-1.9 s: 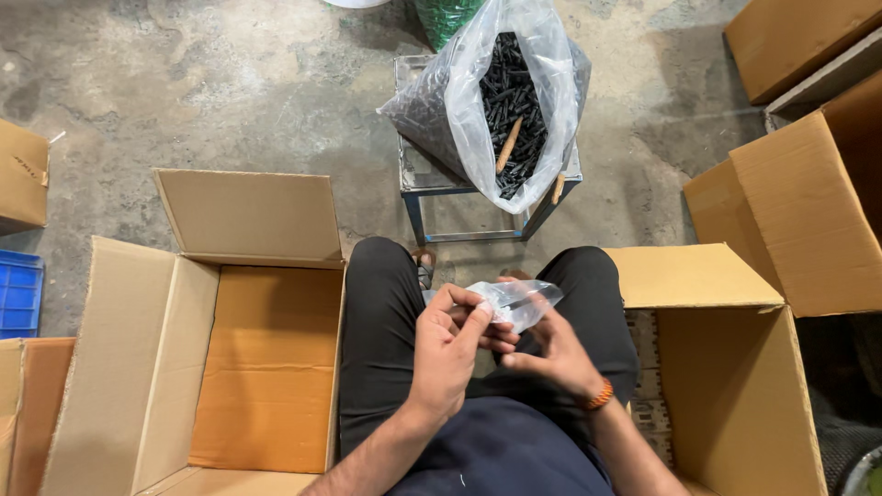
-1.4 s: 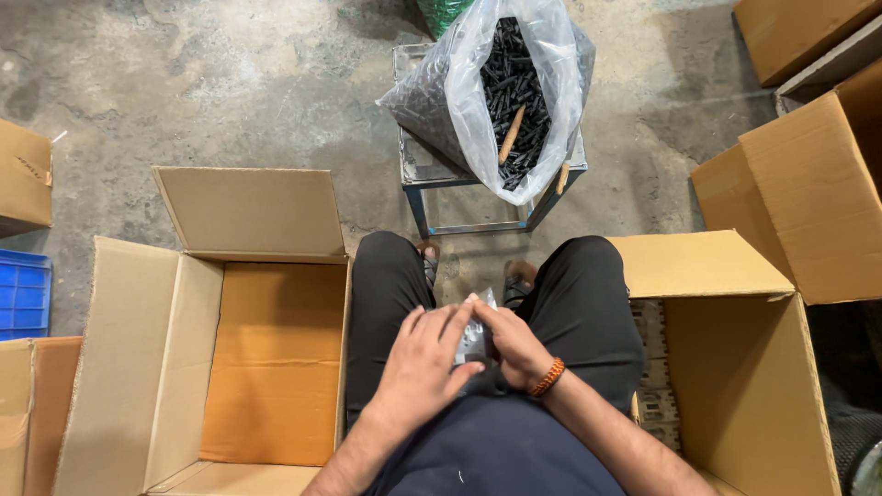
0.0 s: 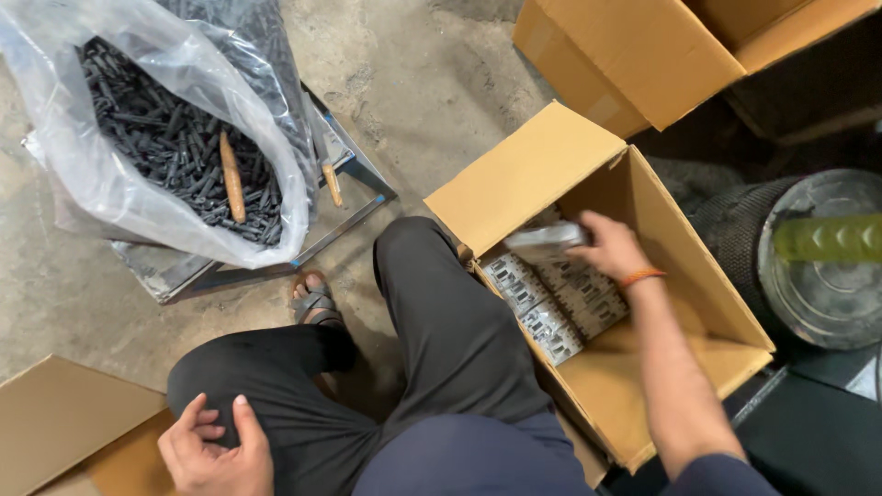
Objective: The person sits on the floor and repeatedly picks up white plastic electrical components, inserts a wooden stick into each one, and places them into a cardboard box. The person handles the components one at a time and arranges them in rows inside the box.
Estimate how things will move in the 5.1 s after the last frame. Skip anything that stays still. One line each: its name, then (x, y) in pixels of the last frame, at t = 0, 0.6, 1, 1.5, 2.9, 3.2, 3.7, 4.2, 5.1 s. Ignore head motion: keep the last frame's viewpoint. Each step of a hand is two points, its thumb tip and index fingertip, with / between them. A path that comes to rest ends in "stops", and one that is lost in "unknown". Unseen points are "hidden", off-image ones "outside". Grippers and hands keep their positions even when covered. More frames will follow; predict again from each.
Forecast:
orange-brown cardboard sheet: (135, 466) (135, 466) (135, 466) (135, 466) (135, 466) (135, 466) outside outside (486, 146)
left hand: (244, 404)/(213, 405) (236, 419)/(203, 431) (242, 410)/(207, 417) (226, 426)/(188, 437) (183, 478)/(170, 487) (203, 492)/outside (213, 470)/(180, 492) outside (170, 485)/(99, 439)
right hand: (567, 252)/(574, 220) (496, 225)/(499, 216) (503, 236)/(506, 234) (497, 273)/(509, 254) (482, 198)/(487, 192) (416, 260)/(426, 253) (404, 269)/(419, 261) (385, 272)/(403, 265) (620, 389)/(636, 328)

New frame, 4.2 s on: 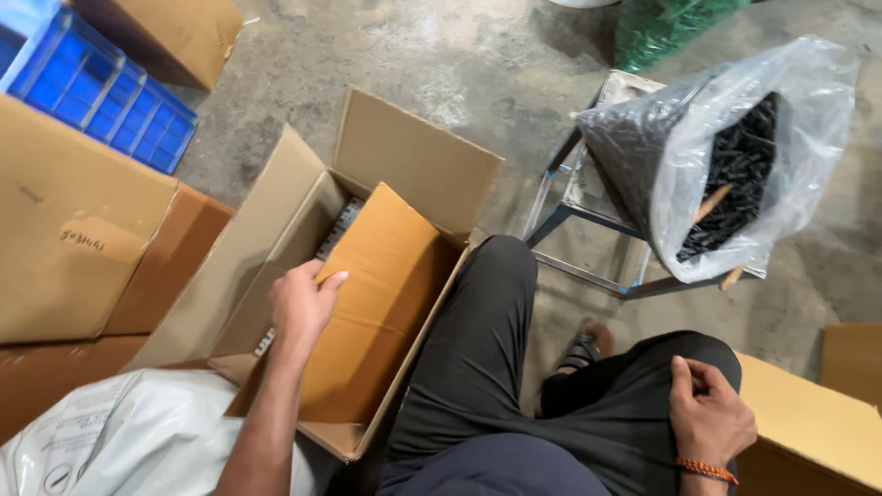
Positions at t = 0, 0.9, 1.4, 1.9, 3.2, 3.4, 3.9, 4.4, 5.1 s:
orange-brown cardboard sheet: (369, 310) outside outside outside outside (719, 467) stops
white electrical component in clear bag: hidden (530, 317) hidden hidden hidden hidden hidden (392, 282) (395, 284)
left hand: (342, 270)/(318, 270) (721, 342)/(724, 280) (553, 263)/(548, 244) (545, 265)/(538, 256) (536, 261)/(530, 252) (540, 263)/(536, 252) (521, 271)/(515, 263) (387, 291)/(364, 280) (402, 288)/(383, 287)
right hand: (680, 360)/(686, 370) outside outside outside (590, 467)/(616, 447) (593, 464)/(616, 447) (748, 428)/(754, 427) (674, 367)/(681, 372) (674, 362)/(682, 372)

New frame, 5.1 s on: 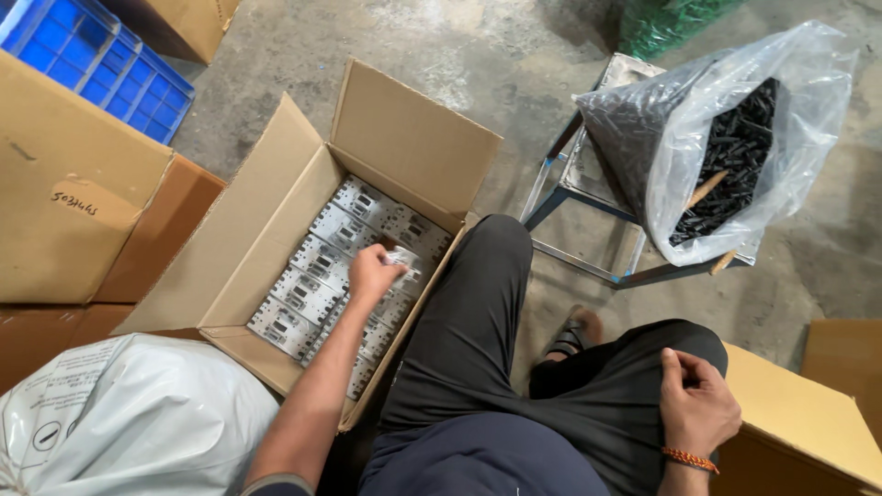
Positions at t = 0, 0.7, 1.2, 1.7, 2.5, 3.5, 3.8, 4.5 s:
white electrical component in clear bag: (400, 263) (563, 316) (570, 334) (615, 300) (538, 320) (579, 335) (579, 334) (533, 308)
left hand: (407, 267)/(388, 265) (501, 280)/(485, 267) (534, 288)/(547, 280) (542, 323)/(543, 286) (513, 292)/(519, 286) (465, 234)/(481, 248) (466, 232)/(467, 221) (515, 314)/(545, 267)
right hand: (670, 351)/(677, 361) (600, 342)/(600, 316) (609, 368)/(615, 342) (598, 351)/(604, 311) (653, 379)/(624, 347) (628, 366)/(619, 344) (628, 365)/(617, 343) (566, 348)/(548, 336)

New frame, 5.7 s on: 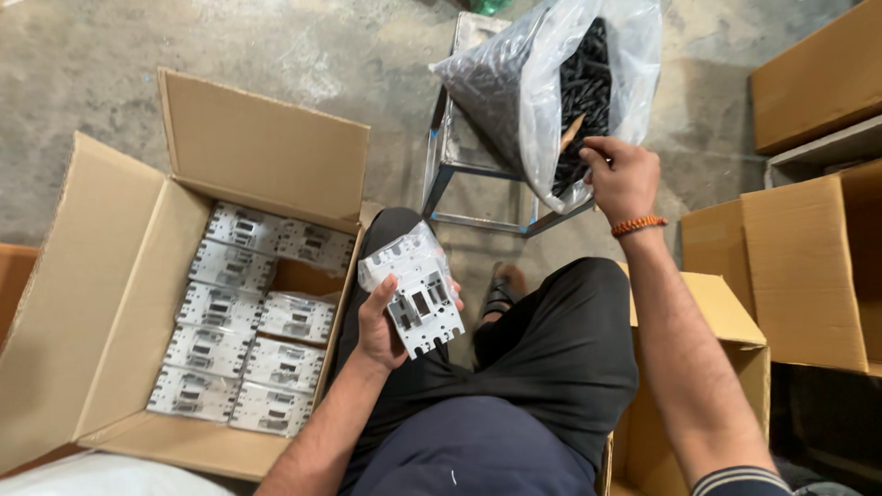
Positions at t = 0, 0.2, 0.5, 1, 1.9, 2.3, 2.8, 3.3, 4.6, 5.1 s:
white electrical component in clear bag: (418, 295) (420, 294) (422, 291) (423, 305) (433, 314) (435, 310) (414, 292) (415, 289) (432, 299) (429, 299)
pointed wooden stick tool: (571, 132) (571, 132) (571, 132) (571, 132) (571, 132) (571, 132) (568, 129) (569, 237) (491, 330) (492, 332)
small black plastic pin: (580, 146) (602, 156) (562, 242) (476, 427) (467, 330) (466, 326) hidden hidden hidden hidden
left hand: (390, 278)/(438, 256) (393, 278)/(439, 256) (398, 275)/(437, 259) (399, 287)/(442, 273) (436, 309)/(456, 282) (437, 314)/(455, 286) (396, 282)/(434, 260) (402, 275)/(432, 253) (456, 336)/(446, 271) (446, 327)/(446, 267)
right hand: (586, 152)/(586, 143) (613, 154)/(609, 152) (551, 272)/(550, 273) (488, 419)/(476, 416) (476, 341)/(478, 329) (478, 339)/(478, 319) (552, 138)/(566, 131) (572, 240)/(553, 228) (492, 353)/(490, 324) (498, 337)/(480, 355)

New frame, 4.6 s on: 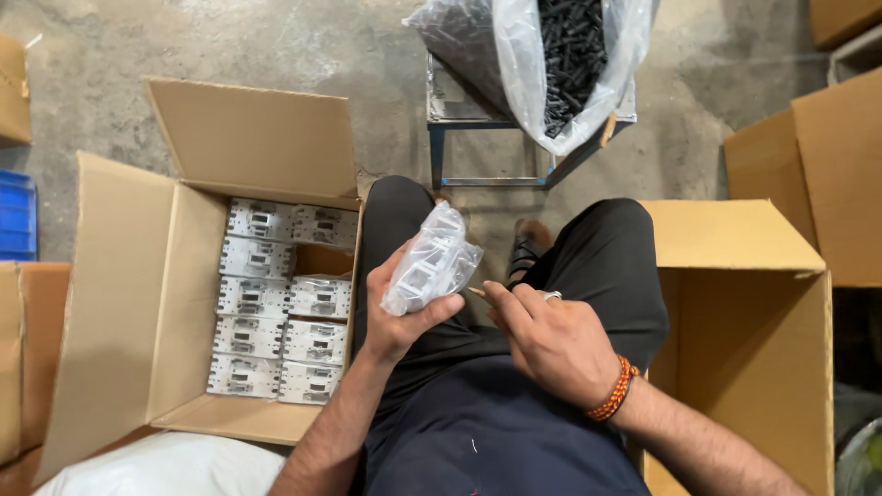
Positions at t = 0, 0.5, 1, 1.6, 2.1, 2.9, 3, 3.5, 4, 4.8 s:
white electrical component in clear bag: (427, 269) (424, 270) (418, 266) (462, 240) (500, 235) (519, 254) (520, 261) (515, 288) (472, 327) (689, 361)
pointed wooden stick tool: (485, 295) (486, 298) (559, 76) (558, 65) stops
left hand: (454, 304)/(440, 238) (445, 296)/(438, 235) (375, 270)/(413, 216) (436, 233)/(431, 198) (477, 231)/(453, 206) (517, 237)/(515, 230) (511, 238)/(509, 238) (539, 314)/(528, 256) (477, 308)/(466, 300) (333, 237)/(323, 242)
right hand: (498, 318)/(493, 288) (505, 301)/(488, 320) (561, 125)/(583, 72) (503, 280)/(504, 253) (514, 294)/(530, 261) (581, 274)/(585, 239) (579, 279)/(598, 231) (520, 263)/(501, 263) (490, 320)/(481, 294) (716, 351)/(706, 351)

